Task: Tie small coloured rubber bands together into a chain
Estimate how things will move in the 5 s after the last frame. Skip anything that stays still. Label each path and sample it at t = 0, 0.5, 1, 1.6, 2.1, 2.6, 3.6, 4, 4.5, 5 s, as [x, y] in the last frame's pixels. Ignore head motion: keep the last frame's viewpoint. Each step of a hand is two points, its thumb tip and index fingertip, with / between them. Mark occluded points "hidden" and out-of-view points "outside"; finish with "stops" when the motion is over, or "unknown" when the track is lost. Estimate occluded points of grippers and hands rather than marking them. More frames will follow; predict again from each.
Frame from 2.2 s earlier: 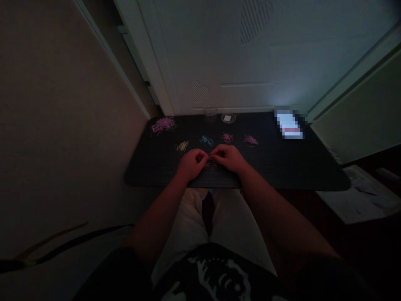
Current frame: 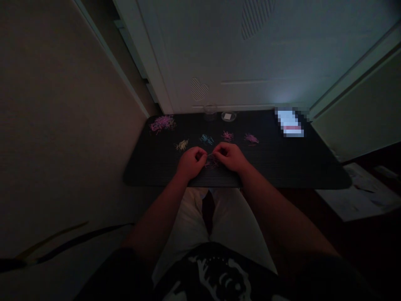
yellow rubber band: [209, 155] [209, 155] [210, 156] [210, 155] [210, 156] [208, 155] [209, 156] [206, 152] [183, 143] [181, 143]
pink rubber band: [212, 152] [213, 152] [213, 153] [213, 153] [213, 153] [216, 149] [226, 137] stops
left hand: [205, 156]/[206, 155] [207, 156]/[206, 159] [207, 157]/[206, 158] [207, 157]/[206, 158] [207, 158]/[207, 159] [206, 157]/[206, 158] [207, 157]/[206, 159] [203, 154]/[202, 155] [180, 143]/[180, 144] [179, 144]/[178, 142]
right hand: [214, 154]/[214, 155] [215, 154]/[214, 156] [215, 154]/[215, 156] [216, 155]/[214, 155] [215, 155]/[214, 155] [217, 151]/[217, 152] [224, 142]/[225, 145] [220, 146]/[221, 148] stops

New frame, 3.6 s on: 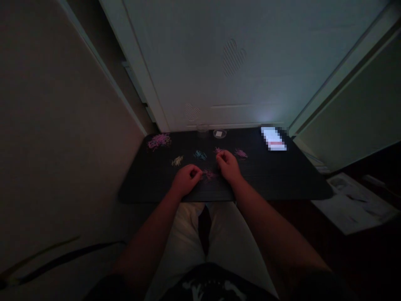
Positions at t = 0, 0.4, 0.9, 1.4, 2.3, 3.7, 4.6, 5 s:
yellow rubber band: [203, 171] [200, 167] [179, 160] [177, 159] [181, 159] hidden hidden hidden
pink rubber band: hidden hidden hidden hidden hidden [215, 177] [209, 163] [207, 165]
left hand: [201, 173]/[200, 175] [197, 169]/[196, 170] [176, 160]/[175, 161] [174, 161]/[174, 159] [180, 164]/[181, 158] [184, 164]/[184, 161] [203, 166]/[204, 165] [204, 167]/[204, 165]
right hand: [216, 157]/[217, 160] [212, 162]/[213, 163] [213, 162]/[214, 163] [213, 161]/[215, 163] [220, 178]/[222, 181] [218, 176]/[218, 178] [213, 166]/[209, 163] [209, 167]/[208, 167]

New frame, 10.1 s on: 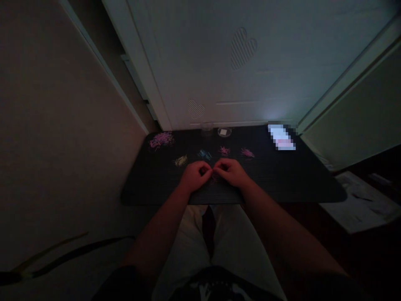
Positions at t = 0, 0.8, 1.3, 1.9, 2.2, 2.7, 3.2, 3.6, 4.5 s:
pink rubber band: [213, 169] [219, 162] [217, 163] [214, 166] [216, 165] [214, 165] [214, 166] [215, 167] [221, 159]
right hand: [215, 170]/[215, 171] [219, 163]/[220, 164] [217, 165]/[217, 165] [216, 167]/[215, 168] [218, 163]/[219, 165] [215, 168]/[214, 168] [216, 167]/[216, 168] [216, 167]/[217, 169] [221, 162]/[222, 164]

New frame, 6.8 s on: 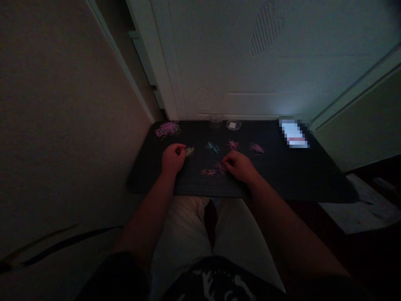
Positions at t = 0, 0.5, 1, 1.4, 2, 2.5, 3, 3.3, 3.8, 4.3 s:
left hand: [184, 150]/[185, 148] [216, 159]/[217, 155] [220, 164]/[222, 160] [222, 165]/[222, 161] [220, 164]/[221, 162] [220, 163]/[219, 163] [220, 161]/[218, 162] [219, 159]/[219, 160] [219, 163]/[219, 162] [220, 164]/[220, 162]

